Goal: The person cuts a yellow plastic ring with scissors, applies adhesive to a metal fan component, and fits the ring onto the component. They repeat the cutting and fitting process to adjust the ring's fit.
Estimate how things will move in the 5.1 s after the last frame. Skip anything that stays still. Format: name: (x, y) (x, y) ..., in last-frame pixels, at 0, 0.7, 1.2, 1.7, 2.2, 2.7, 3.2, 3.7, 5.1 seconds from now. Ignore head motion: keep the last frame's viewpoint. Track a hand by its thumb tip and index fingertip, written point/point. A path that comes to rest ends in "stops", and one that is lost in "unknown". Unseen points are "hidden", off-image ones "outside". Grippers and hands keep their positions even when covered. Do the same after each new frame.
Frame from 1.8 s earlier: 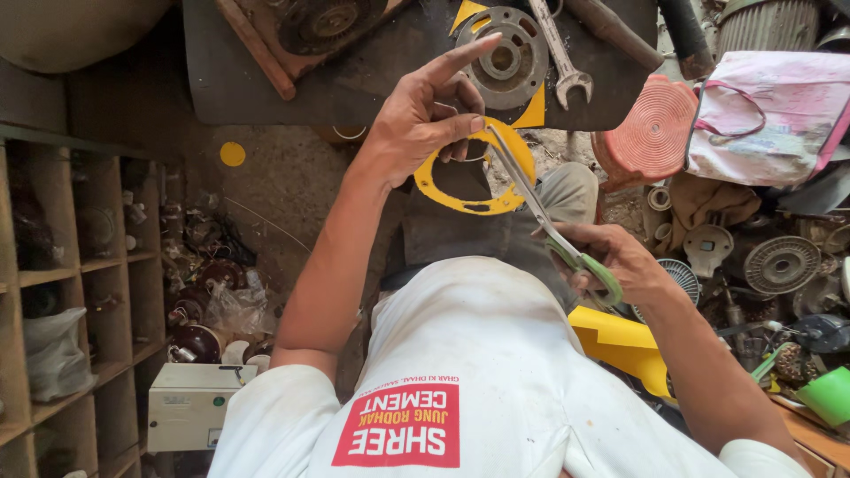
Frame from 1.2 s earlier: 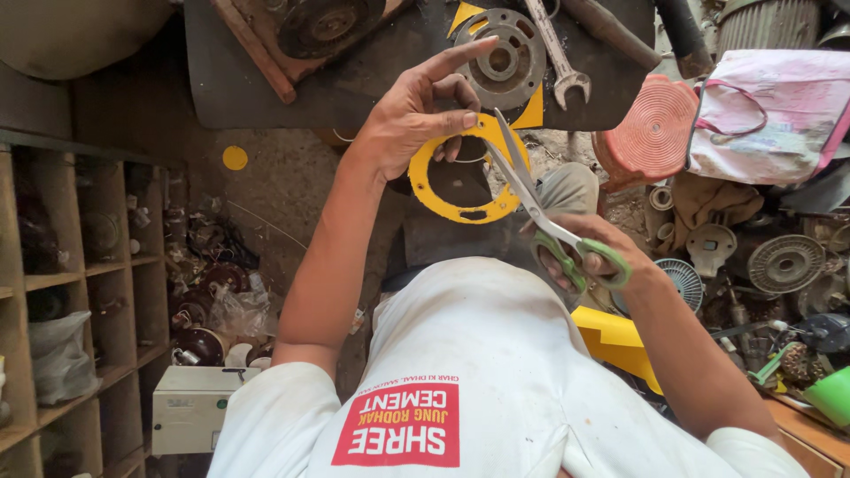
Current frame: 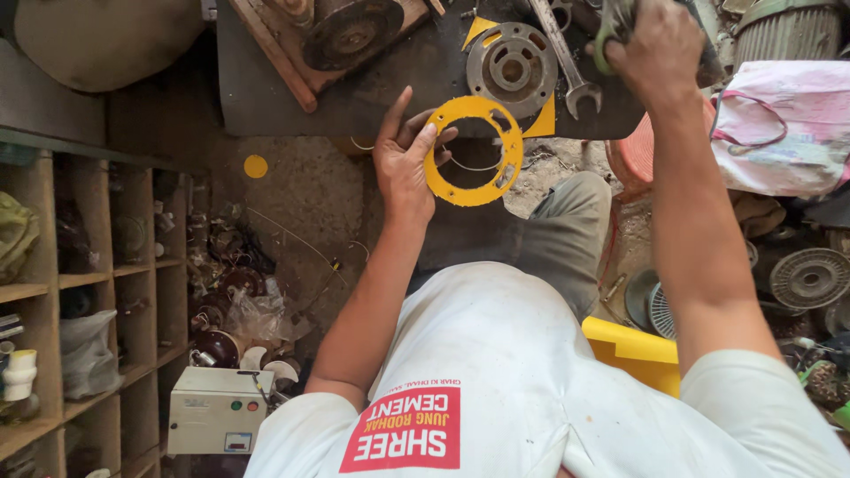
yellow plastic ring: (471, 150) (500, 142) (506, 136) (508, 141) (509, 150) (509, 167) (518, 174) (513, 190) (529, 145)
green-handled scissors: (611, 24) outside stops
left hand: (434, 127)/(409, 91) (464, 142)/(456, 110) (471, 151)/(481, 146) (468, 155)/(486, 153) (473, 165)/(487, 171) (474, 176)/(476, 175) (490, 190)/(489, 182) (483, 191)/(487, 191) (485, 163)/(495, 175)
right hand: (610, 45)/(636, 10) (547, 143)/(555, 112) (538, 119)/(541, 97) (540, 124)/(536, 103) (483, 170)/(486, 156) (487, 184)/(490, 167) (497, 189)/(498, 169) (501, 193)/(495, 174) (572, 122)/(583, 85)

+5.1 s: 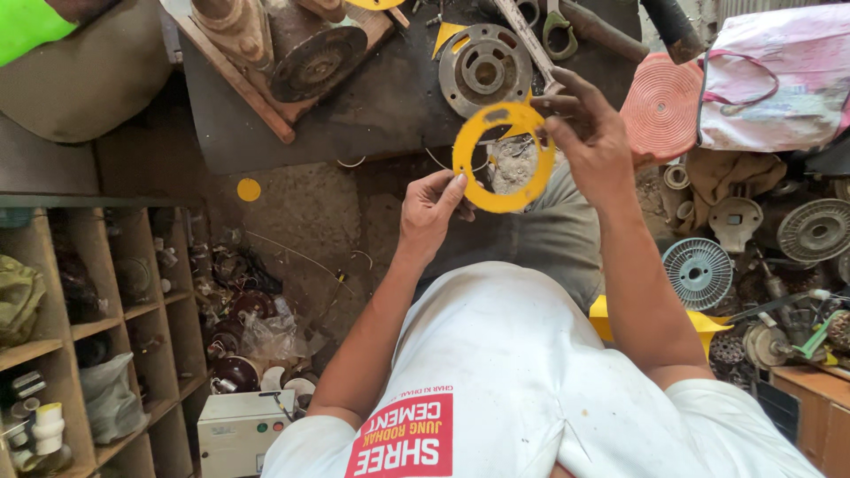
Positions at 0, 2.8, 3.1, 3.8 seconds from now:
yellow plastic ring: (503, 157) outside hidden hidden
left hand: (462, 177)/(474, 187) (466, 51)/outside (462, 54)/outside (461, 58)/outside

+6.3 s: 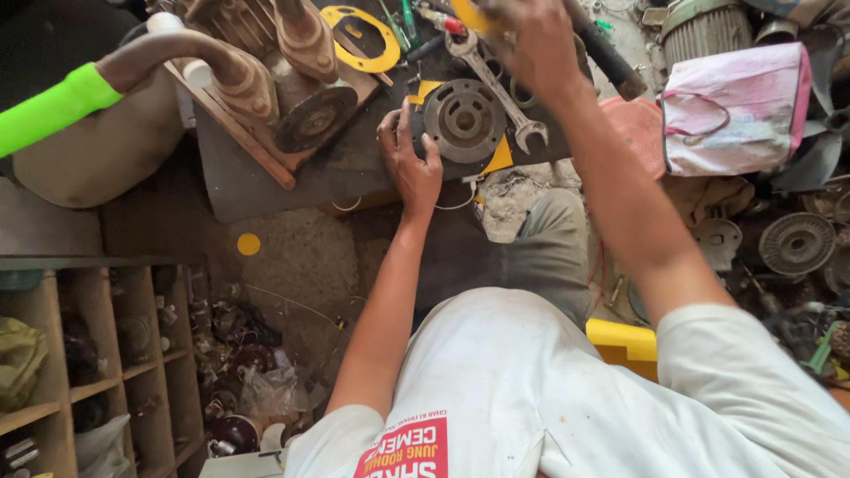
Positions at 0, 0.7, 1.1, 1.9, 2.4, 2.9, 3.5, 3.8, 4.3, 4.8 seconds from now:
yellow plastic ring: (473, 13) (462, 117) (463, 118) (466, 134) (465, 115) stops
left hand: (425, 138)/(406, 101) (421, 140)/(406, 102) (434, 143)/(416, 104) (459, 195)/(437, 154) (462, 186)/(441, 143) (463, 195)/(451, 155) stops
right hand: (495, 35)/(489, 6) (450, 162)/(446, 142) (487, 138)/(499, 101) (497, 115)/(497, 86) (488, 84)/(487, 58) (487, 88)/(477, 77) (469, 89)/(468, 80) (466, 83)/(475, 72) (466, 84)/(471, 69) (473, 87)/(472, 73)

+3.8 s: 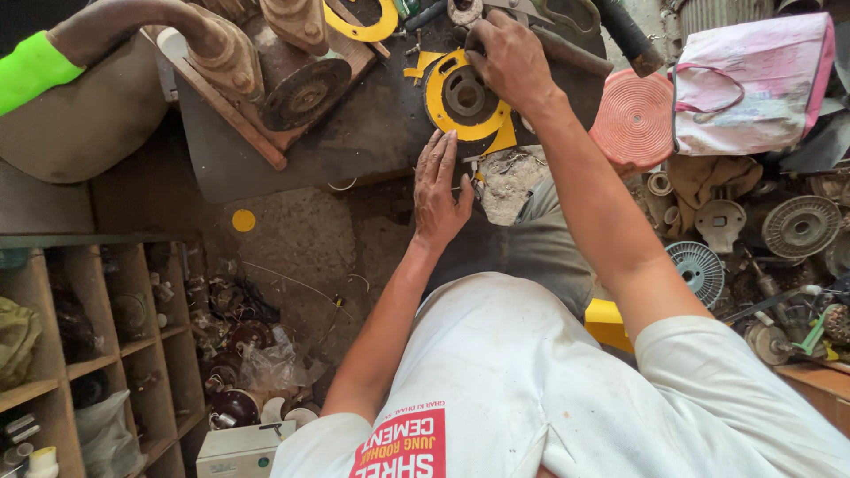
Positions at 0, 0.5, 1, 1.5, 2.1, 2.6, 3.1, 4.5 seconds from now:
yellow plastic ring: (360, 13) (360, 13) (360, 13) (360, 13) (360, 13) (360, 13) (344, 1) (503, 61)
right hand: (467, 55)/(477, 43) (467, 56)/(472, 39) (475, 59)/(474, 44) (471, 63)/(474, 46) (470, 61)/(476, 45) (470, 58)/(474, 40) (359, 51)/(355, 13) (532, 88)/(553, 60)

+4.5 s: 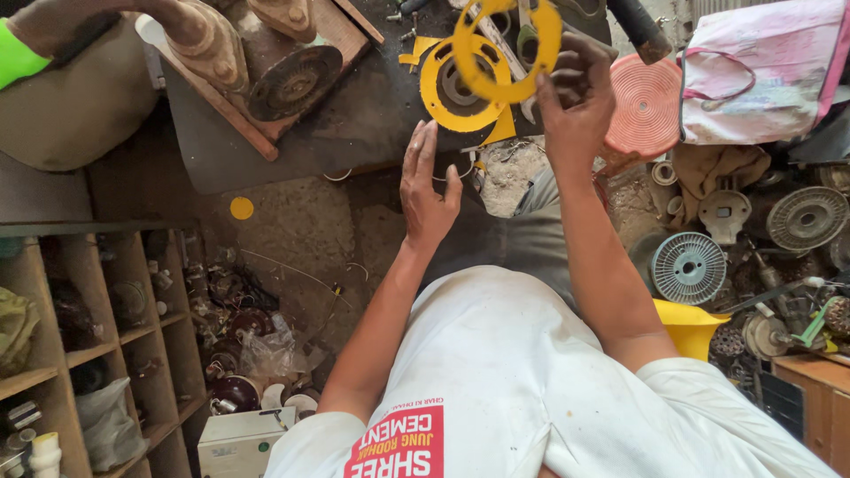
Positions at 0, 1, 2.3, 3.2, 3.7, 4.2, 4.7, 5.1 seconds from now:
yellow plastic ring: (506, 45) (461, 99) (480, 72) stops
left hand: (452, 167)/(433, 123) (440, 121)/(416, 84) (437, 136)/(409, 89) (447, 177)/(443, 147) (465, 70)/(462, 35) outside outside outside
right hand: (536, 75)/(559, 44) (506, 77)/(505, 58) (514, 67)/(515, 47) (550, 183)/(549, 168) (633, 32)/(639, 8) outside outside outside

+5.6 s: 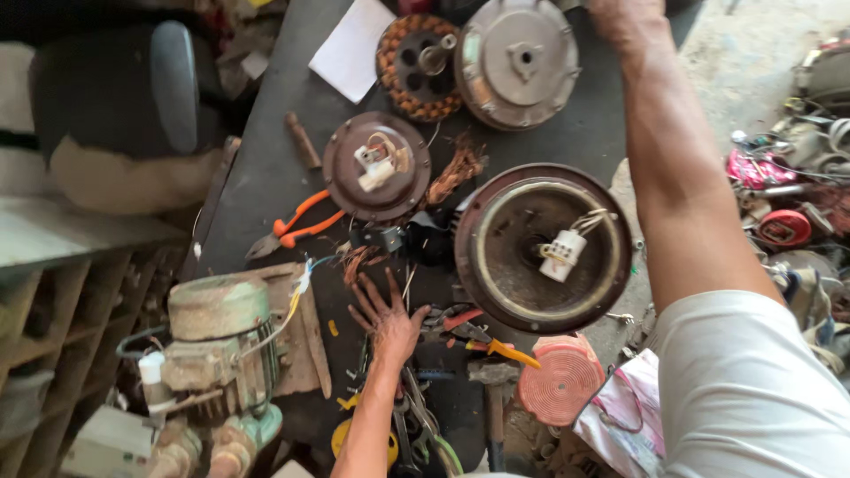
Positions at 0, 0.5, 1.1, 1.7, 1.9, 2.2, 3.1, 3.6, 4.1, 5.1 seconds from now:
white bottle with yellow cap: hidden (616, 32) (590, 408) (408, 477) outside outside outside outside outside outside
left hand: (430, 308)/(385, 271) (433, 305)/(388, 268) (432, 301)/(384, 265) (401, 456)/(411, 418) (409, 454)/(431, 433) outside/(396, 467) outside (318, 471)/(344, 460) (317, 455)/(342, 446) (306, 450)/(331, 449)

